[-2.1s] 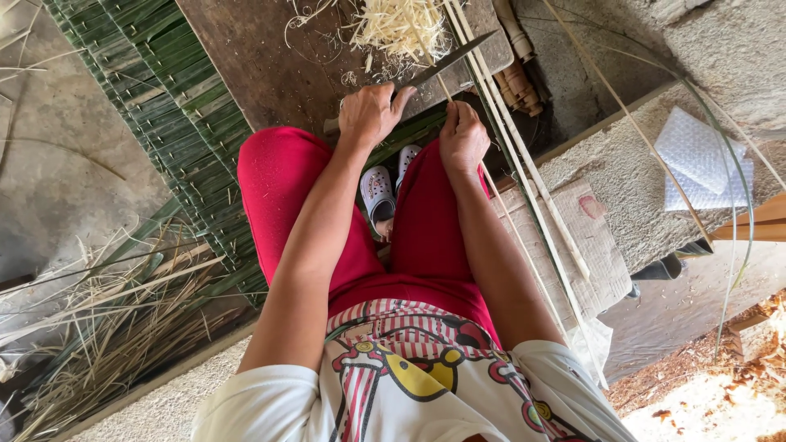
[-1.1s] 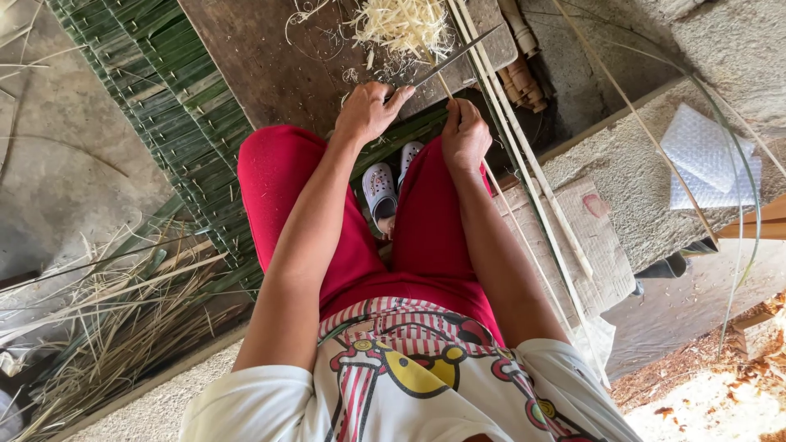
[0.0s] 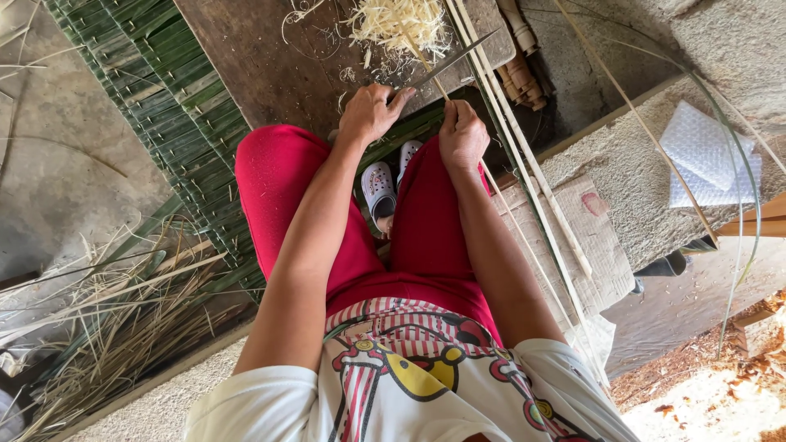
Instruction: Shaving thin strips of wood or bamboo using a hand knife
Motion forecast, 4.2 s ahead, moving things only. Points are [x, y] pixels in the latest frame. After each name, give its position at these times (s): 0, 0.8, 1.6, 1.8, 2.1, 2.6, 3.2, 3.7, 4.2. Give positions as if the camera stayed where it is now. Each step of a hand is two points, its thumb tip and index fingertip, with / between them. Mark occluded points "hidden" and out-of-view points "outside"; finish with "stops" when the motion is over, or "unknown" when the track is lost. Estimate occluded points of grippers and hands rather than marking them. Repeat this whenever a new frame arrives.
long knife with wooden handle: [415, 85] [399, 65] [381, 55] [355, 37] [340, 58] [391, 75] [384, 75] [381, 76] [373, 55]
thin pale bamboo strip: [488, 169] [487, 172] [487, 168] [486, 168] [486, 170] [489, 169] [505, 174] [645, 229] [584, 197]
left hand: [411, 92]/[388, 117] [399, 70]/[375, 96] [384, 58]/[362, 87] [354, 50]/[366, 49] [331, 58]/[353, 74] [391, 86]/[396, 112] [381, 85]/[398, 109] [376, 85]/[393, 110] [371, 64]/[381, 85]
right hand: [450, 106]/[449, 107] [449, 106]/[444, 112] [457, 104]/[450, 108] [463, 100]/[456, 104] [458, 99]/[452, 105] [461, 102]/[460, 103] [474, 99]/[469, 100] [556, 141]/[560, 141] [558, 115]/[548, 121]

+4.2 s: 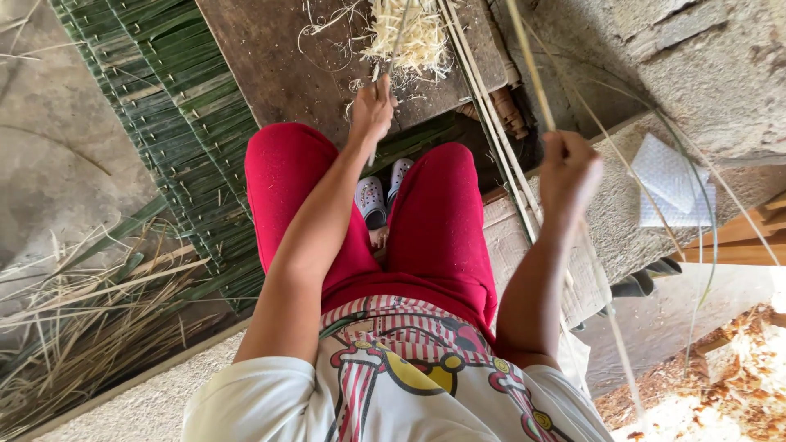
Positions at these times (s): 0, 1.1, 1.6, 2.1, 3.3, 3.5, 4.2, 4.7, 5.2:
long knife with wooden handle: [388, 71] [303, 86] [296, 53] [355, 82] [224, 64] [235, 64] [235, 33] [267, 15] [310, 36]
thin pale bamboo strip: [577, 209] [524, 205] [514, 203] [524, 195] [492, 189] [489, 179] [508, 167] [523, 194] [512, 201]
left hand: [387, 78]/[393, 99] [297, 87]/[279, 105] [295, 61]/[271, 77] [355, 79]/[332, 86] [222, 74]/[230, 75] [230, 75]/[239, 77] [226, 35]/[233, 37] [260, 18]/[267, 18] [307, 40]/[315, 49]
right hand: [556, 134]/[547, 139] [502, 139]/[498, 137] [486, 140]/[482, 140] [497, 137]/[494, 135] [456, 157]/[457, 155] [462, 164]/[463, 160] [479, 137]/[483, 132] [484, 149]/[488, 145] [477, 155]/[479, 150]

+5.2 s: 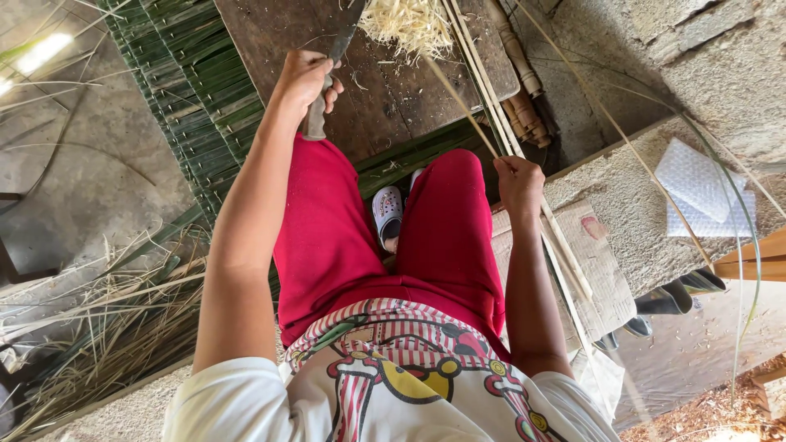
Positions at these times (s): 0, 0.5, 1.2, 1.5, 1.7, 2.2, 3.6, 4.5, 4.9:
long knife with wooden handle: [334, 56] [389, 87] [422, 101] [419, 97] [424, 96] [356, 62] [431, 93] [425, 92] [424, 87]
thin pale bamboo strip: [536, 209] [526, 208] [518, 206] [523, 204] [523, 201] [581, 241] [503, 169] [520, 172] [507, 176]
left hand: [331, 60]/[338, 68] [387, 93]/[388, 82] [416, 107]/[418, 97] [414, 107]/[415, 97] [414, 105]/[415, 93] [352, 70]/[349, 70] [430, 100]/[417, 99] [422, 97]/[410, 107] [421, 95]/[404, 110]
right hand: [499, 163]/[500, 159] [490, 148]/[487, 148] [474, 142]/[472, 142] [485, 139]/[481, 137] [485, 142]/[483, 139] [540, 182]/[538, 178] [466, 102]/[458, 95] [467, 90]/[463, 97] [464, 103]/[464, 106]

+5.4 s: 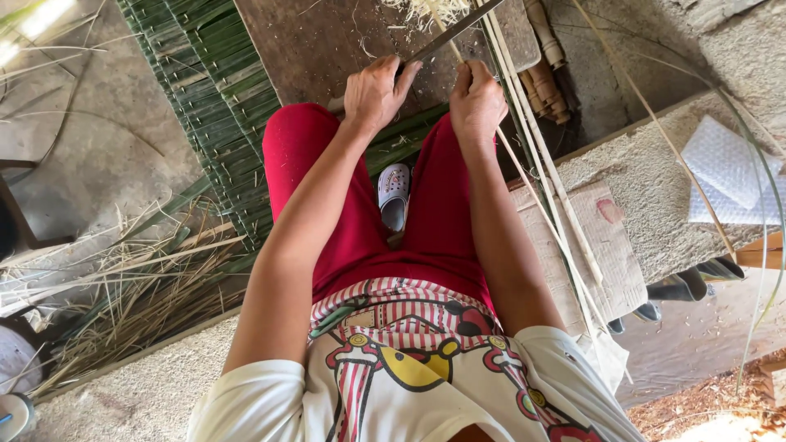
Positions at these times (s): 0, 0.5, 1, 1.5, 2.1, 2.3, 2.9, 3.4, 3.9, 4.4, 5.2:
long knife with wooden handle: [416, 58] [417, 53] [424, 53] [413, 56] [393, 28] [408, 51] [409, 57] [395, 43] [415, 59] [404, 46] [413, 61]
left hand: [415, 62]/[394, 84] [416, 60]/[383, 85] [420, 56]/[390, 86] [412, 60]/[382, 91] [394, 38]/[366, 69] [406, 56]/[380, 87] [407, 58]/[381, 88] [395, 46]/[373, 78] [416, 64]/[380, 96] [402, 48]/[377, 81] [416, 67]/[380, 95]

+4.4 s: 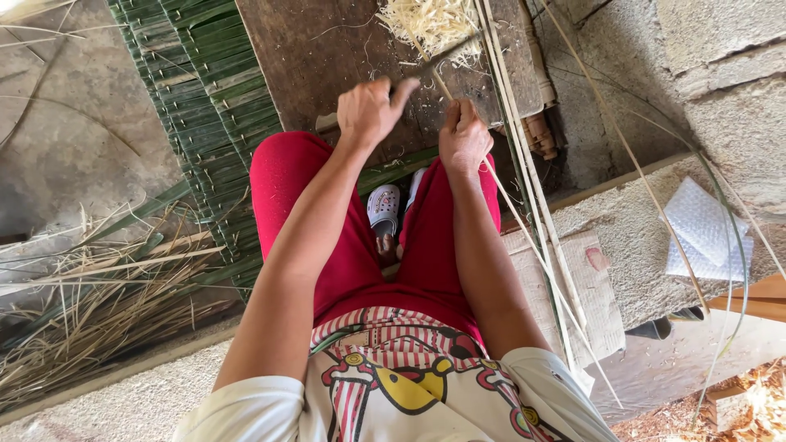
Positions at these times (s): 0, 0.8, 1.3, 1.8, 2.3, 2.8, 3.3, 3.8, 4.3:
long knife with wooden handle: [411, 75] [418, 90] [422, 88] [396, 59] [426, 89] [393, 54] [433, 86] [425, 86] [420, 86]
left hand: [409, 76]/[381, 104] [420, 95]/[383, 118] [418, 93]/[392, 115] [399, 68]/[374, 100] [425, 98]/[388, 119] [398, 64]/[375, 93] [429, 94]/[391, 117] [427, 93]/[386, 112] [423, 91]/[382, 109]

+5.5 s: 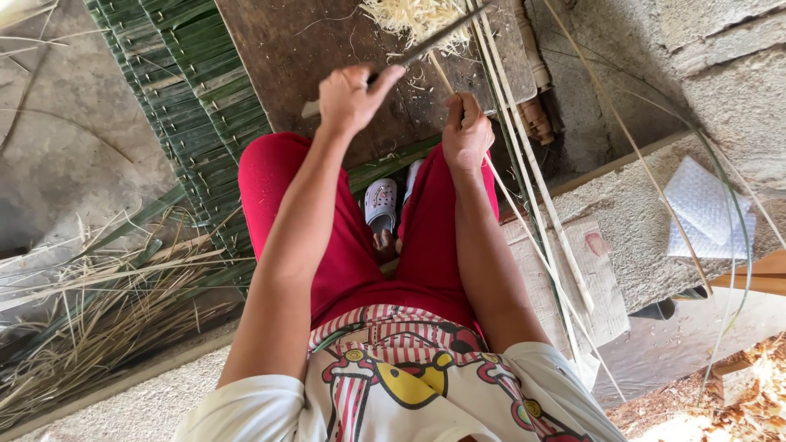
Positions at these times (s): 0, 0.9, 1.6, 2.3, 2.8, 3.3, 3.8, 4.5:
long knife with wooden handle: [395, 64] [395, 56] [377, 60] [368, 48] [398, 58] [422, 81] stops
thin pale bamboo strip: [499, 180] [502, 178] [503, 173] [478, 148] [495, 159] [501, 166] [500, 167] [496, 171]
left hand: [397, 68]/[367, 95] [399, 62]/[370, 92] [399, 56]/[384, 84] [392, 60]/[391, 70] [403, 63]/[389, 90] [418, 84]/[399, 102] [418, 84]/[399, 104] [413, 75]/[395, 96]
right hand: [459, 99]/[449, 103] [457, 99]/[447, 104] [453, 102]/[451, 107] [430, 102]/[443, 87] [452, 94]/[449, 97] [452, 92]/[453, 92] [452, 92]/[453, 96] [450, 95]/[448, 106]

